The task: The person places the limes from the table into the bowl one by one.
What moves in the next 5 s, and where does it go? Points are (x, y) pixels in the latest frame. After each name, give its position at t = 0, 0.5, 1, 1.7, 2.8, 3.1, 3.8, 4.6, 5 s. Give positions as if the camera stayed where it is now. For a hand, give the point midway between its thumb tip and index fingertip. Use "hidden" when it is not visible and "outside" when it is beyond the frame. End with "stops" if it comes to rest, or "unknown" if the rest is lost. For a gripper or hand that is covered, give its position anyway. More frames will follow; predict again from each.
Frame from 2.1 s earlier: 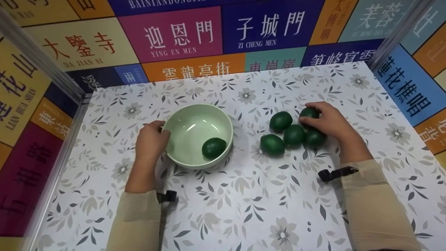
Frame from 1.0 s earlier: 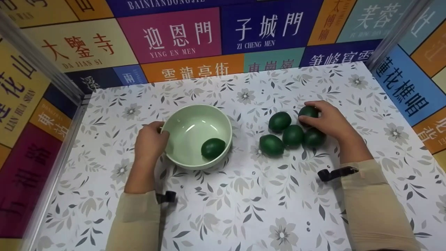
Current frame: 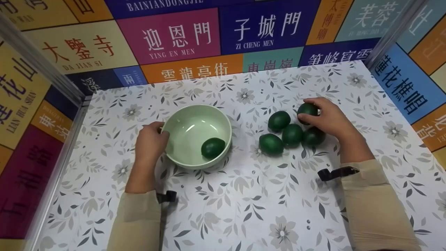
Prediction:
dark green lime: (308, 112) (308, 111) (308, 110) (303, 107) (283, 105) (277, 106) (264, 107) (244, 109) (236, 112)
right hand: (304, 106) (305, 103) (305, 103) (299, 100) (280, 100) (275, 100) (261, 102) (240, 106) (232, 109)

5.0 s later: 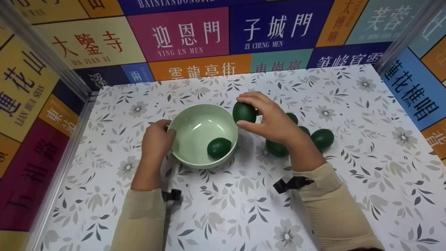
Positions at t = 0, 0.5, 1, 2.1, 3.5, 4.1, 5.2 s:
dark green lime: (245, 113) (238, 117) (233, 123) (226, 133) (217, 144) (216, 147) (212, 152)
dark green lime: (219, 148) (219, 148) (219, 148) (219, 148) (200, 154) (199, 154) (192, 152)
right hand: (241, 109) (234, 114) (228, 120) (221, 131) (212, 143) (211, 146) (213, 147)

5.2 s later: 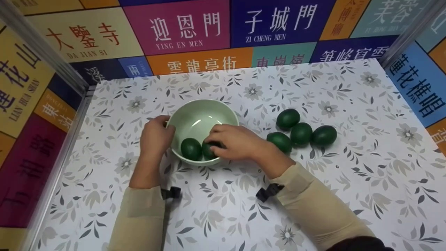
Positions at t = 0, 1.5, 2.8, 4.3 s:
right hand: (213, 143) (214, 145) (233, 137) (286, 127)

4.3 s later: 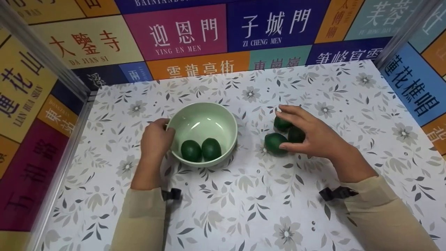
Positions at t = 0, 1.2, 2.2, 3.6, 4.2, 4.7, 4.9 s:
right hand: (283, 127) (304, 122) (312, 126) (313, 134) stops

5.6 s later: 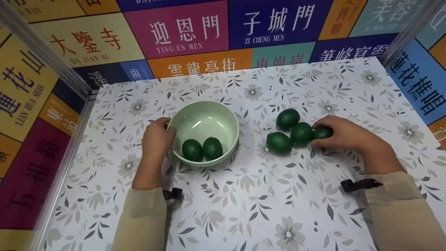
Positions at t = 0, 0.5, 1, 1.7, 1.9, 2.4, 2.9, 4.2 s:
dark green lime: (322, 134) (323, 133) (324, 133) (325, 132) (325, 132) (325, 131) (324, 129) (309, 127)
right hand: (316, 134) (316, 134) (318, 134) (318, 133) (318, 133) (318, 131) (317, 128) (302, 126)

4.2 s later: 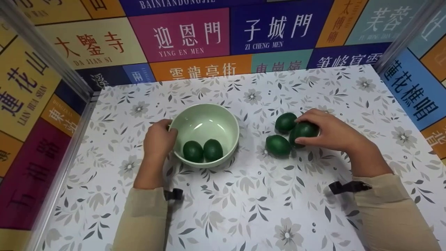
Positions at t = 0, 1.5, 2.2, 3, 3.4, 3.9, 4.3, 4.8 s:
dark green lime: (307, 130) (285, 129) (273, 129) (261, 130) (255, 130) (249, 131) (244, 133) (239, 132)
right hand: (300, 129) (277, 128) (266, 128) (255, 129) (249, 129) (243, 130) (239, 132) (234, 131)

